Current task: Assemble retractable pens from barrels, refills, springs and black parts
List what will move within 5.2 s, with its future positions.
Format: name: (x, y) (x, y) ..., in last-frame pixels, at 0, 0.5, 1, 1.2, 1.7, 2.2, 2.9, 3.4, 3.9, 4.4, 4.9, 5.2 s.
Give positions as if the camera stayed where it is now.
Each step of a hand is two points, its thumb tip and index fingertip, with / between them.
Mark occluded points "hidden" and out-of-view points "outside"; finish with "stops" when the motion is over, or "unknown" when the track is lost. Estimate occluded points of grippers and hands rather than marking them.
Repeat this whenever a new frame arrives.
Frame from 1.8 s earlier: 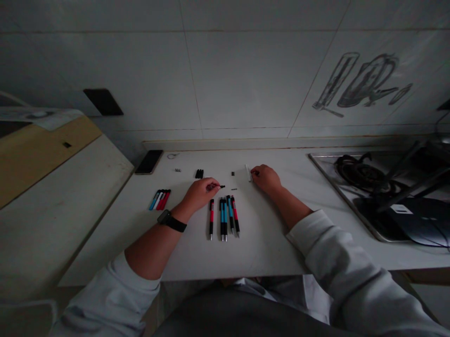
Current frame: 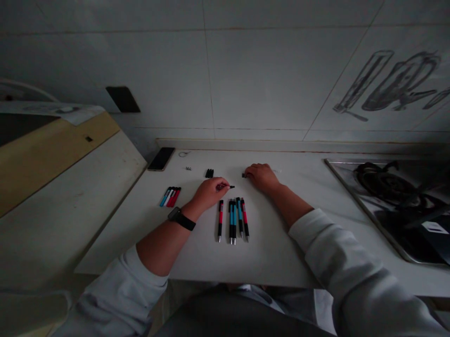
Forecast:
black pen grip section: (230, 186) (230, 187) (226, 181) (212, 166) (205, 163) (212, 168) (217, 173) (217, 171) (214, 170) (221, 175) stops
left hand: (228, 188)/(229, 188) (228, 188)/(229, 188) (224, 182)/(225, 181) (210, 169)/(210, 168) (203, 165)/(203, 165) (210, 169)/(210, 168) (216, 173)/(215, 172) (215, 174)/(213, 169) (213, 173)/(210, 169) (219, 177)/(216, 176) stops
right hand: (248, 174)/(245, 175) (246, 177)/(244, 174) (245, 176)/(244, 172) (241, 174)/(239, 172) (218, 176)/(217, 175) (266, 147)/(262, 146) (285, 171)/(281, 165) (284, 173)/(280, 166) (292, 167)/(291, 155) (287, 168)/(282, 165) (288, 168)/(284, 167) (285, 171)/(281, 164)

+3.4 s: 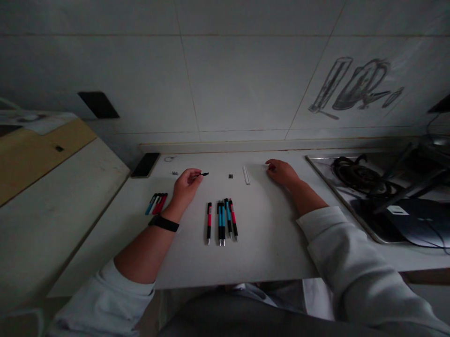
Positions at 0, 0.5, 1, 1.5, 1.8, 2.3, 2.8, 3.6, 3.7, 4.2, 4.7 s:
black pen grip section: (204, 174) (201, 173) (208, 178) (210, 179) (210, 180) (211, 181) (211, 181) (223, 189) stops
left hand: (202, 177)/(200, 172) (200, 176)/(197, 173) (206, 180)/(204, 178) (207, 181)/(205, 179) (208, 182)/(206, 180) (208, 183)/(207, 180) (209, 183)/(207, 180) (220, 191)/(219, 188) (220, 192)/(220, 188) (218, 188)/(217, 189) (218, 188)/(218, 193)
right hand: (270, 172)/(266, 165) (276, 165)/(274, 154) (273, 166)/(268, 164) (274, 167)/(269, 166) (271, 169)/(267, 163) (269, 171)/(265, 163) (270, 174)/(266, 163) (228, 193)/(228, 194) (228, 193)/(227, 194) (230, 189)/(230, 196) (228, 193)/(228, 191)

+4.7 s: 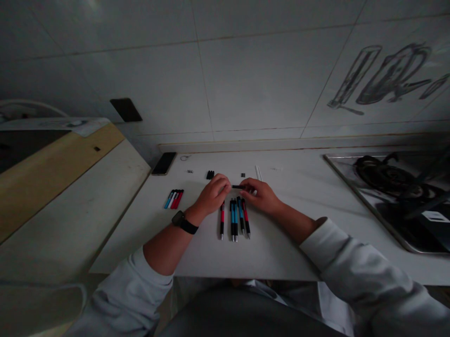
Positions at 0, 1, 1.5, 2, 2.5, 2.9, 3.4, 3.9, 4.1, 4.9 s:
black pen grip section: (238, 186) (240, 183) (239, 186) (240, 188) (240, 189) (239, 189) (239, 189) (239, 189) (240, 189) (229, 180)
silver pen tip: (231, 186) (229, 182) (192, 171) (193, 170) (194, 170) (195, 170) hidden hidden hidden (193, 171)
left hand: (231, 186)/(231, 191) (227, 180)/(227, 186) (190, 168)/(191, 168) (194, 172)/(195, 174) unknown
right hand: (241, 191)/(240, 189) (243, 187)/(242, 184) (243, 189)/(242, 187) (243, 191)/(242, 188) (243, 192)/(242, 190) (243, 192)/(241, 190) (243, 192)/(241, 190) (243, 193)/(241, 190) (244, 192)/(241, 188) (246, 187)/(245, 176)

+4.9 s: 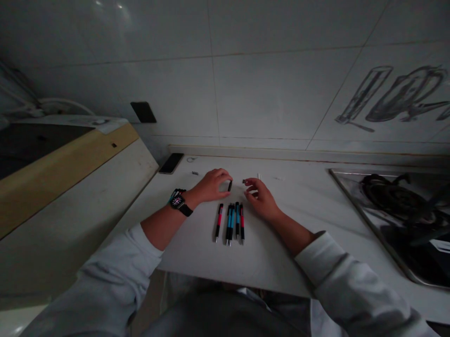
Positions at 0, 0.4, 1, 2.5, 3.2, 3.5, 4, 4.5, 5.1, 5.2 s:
black pen grip section: (230, 185) (218, 178) stops
red pen barrel: (242, 221) (242, 221) (242, 221) (245, 202) (239, 187) (239, 188) (237, 187) (233, 186) (237, 185) (237, 186)
left hand: (229, 194)/(233, 182) (218, 184)/(220, 176) (217, 184)/(221, 176) (234, 196)/(239, 193) (228, 186)/(229, 185) (229, 188)/(229, 186) (227, 187)/(228, 185) stops
right hand: (246, 194)/(246, 183) (247, 195)/(243, 187) (246, 196)/(242, 189) (250, 209)/(248, 203) (250, 193)/(248, 191) (250, 191)/(249, 192) (250, 191)/(247, 193) (251, 191)/(250, 190) stops

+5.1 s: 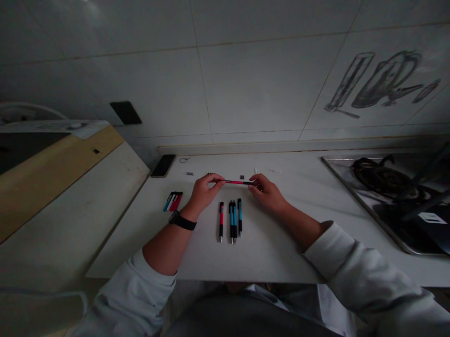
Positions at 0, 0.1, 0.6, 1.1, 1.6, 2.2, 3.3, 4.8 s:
red pen barrel: (236, 182) (236, 182) (235, 184) (234, 185) (235, 186) (226, 185) (184, 199) (181, 201)
black pen grip section: hidden (248, 184) (247, 186) (249, 188) (255, 190) (257, 191) (257, 190) (254, 191)
left hand: (224, 182)/(224, 181) (224, 182)/(224, 181) (224, 183)/(224, 182) (226, 184)/(226, 183) (226, 185)/(227, 184) (219, 182)/(222, 182) (189, 189)/(188, 190) (225, 190)/(224, 186)
right hand: (250, 186)/(250, 184) (251, 185)/(249, 186) (249, 187)/(249, 189) (247, 191)/(245, 189) (247, 190)/(245, 192) (253, 192)/(250, 193) (252, 192)/(250, 193) (246, 188)/(246, 190)

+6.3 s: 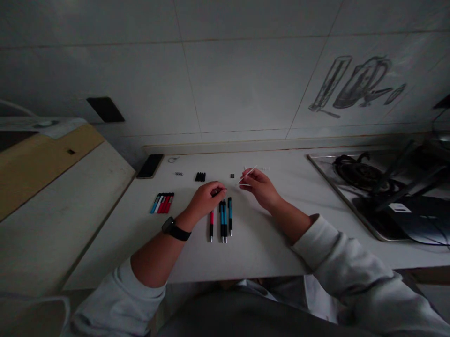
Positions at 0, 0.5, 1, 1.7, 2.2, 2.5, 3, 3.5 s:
black pen grip section: (217, 191) (217, 191) (216, 190) (214, 183) (209, 182) (210, 183) (209, 182) (206, 180)
small pen spring: hidden hidden hidden (222, 181) (235, 168) (237, 175) (236, 175) hidden
left hand: (226, 192)/(226, 193) (225, 191)/(225, 193) (224, 191)/(224, 192) (223, 184)/(222, 185) (218, 181)/(218, 183) (219, 181)/(219, 183) (218, 181)/(218, 182) (215, 179)/(215, 179)
right hand: (244, 177)/(245, 175) (252, 174)/(252, 170) (253, 175)/(250, 173) (223, 182)/(222, 182) (238, 165)/(236, 166) (239, 172)/(237, 173) (239, 172)/(237, 172) (224, 189)/(221, 190)

